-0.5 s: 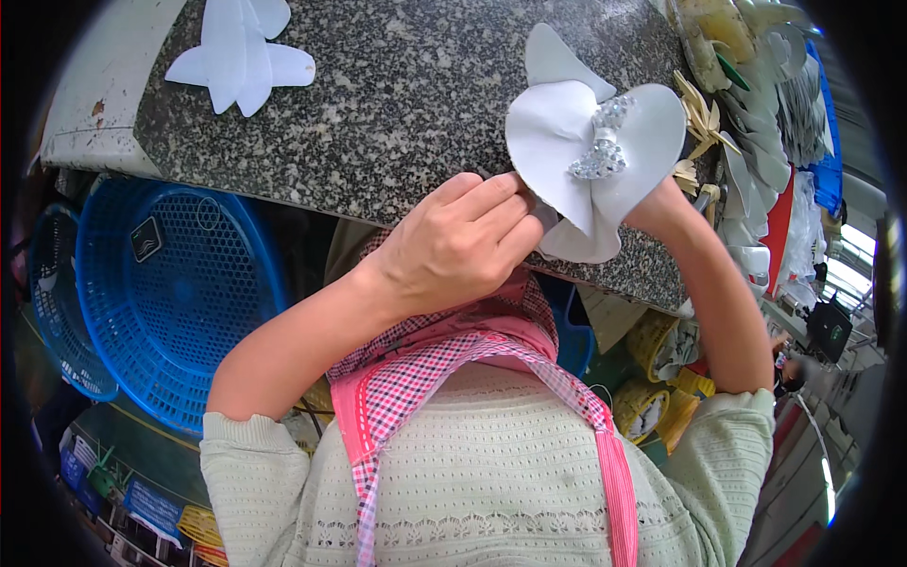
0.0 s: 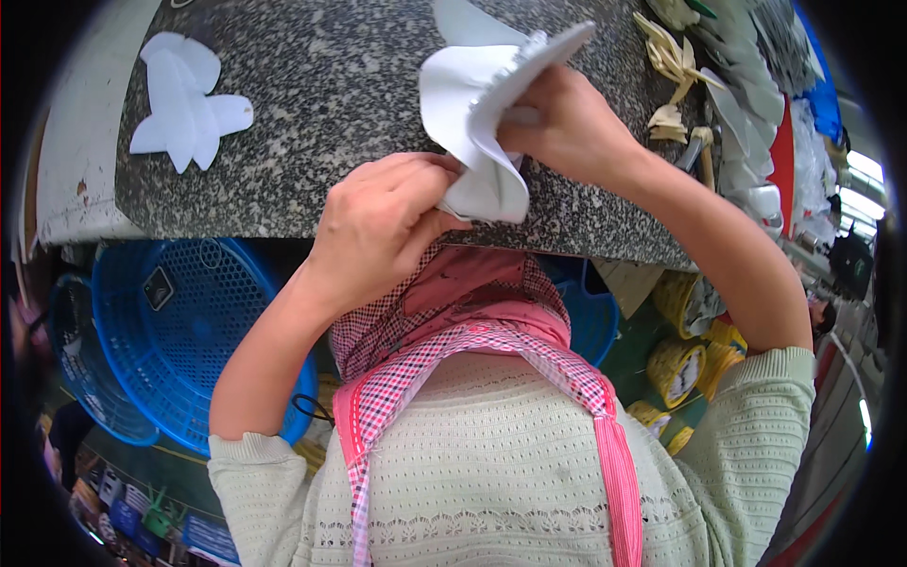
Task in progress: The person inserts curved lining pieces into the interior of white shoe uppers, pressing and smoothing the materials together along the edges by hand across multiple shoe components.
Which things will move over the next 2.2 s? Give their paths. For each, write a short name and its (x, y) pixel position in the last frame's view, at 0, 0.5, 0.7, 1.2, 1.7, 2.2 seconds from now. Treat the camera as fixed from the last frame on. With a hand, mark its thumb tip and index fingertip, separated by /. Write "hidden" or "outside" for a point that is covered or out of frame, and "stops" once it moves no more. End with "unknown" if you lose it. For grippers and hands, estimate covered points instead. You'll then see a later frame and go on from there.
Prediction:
white shoe upper with rhinestone ornament: (485, 120) (454, 108) (456, 108) (458, 89) (458, 72) (465, 72)
left hand: (452, 222)/(442, 194) (437, 217)/(445, 189) (422, 210)/(434, 189) (433, 196)/(430, 180) (441, 180)/(445, 127) (452, 175)/(442, 103)
right hand: (493, 131)/(482, 113) (474, 136)/(464, 110) (488, 134)/(480, 106) (496, 122)/(502, 113) (504, 134)/(514, 116) (521, 140)/(520, 127)

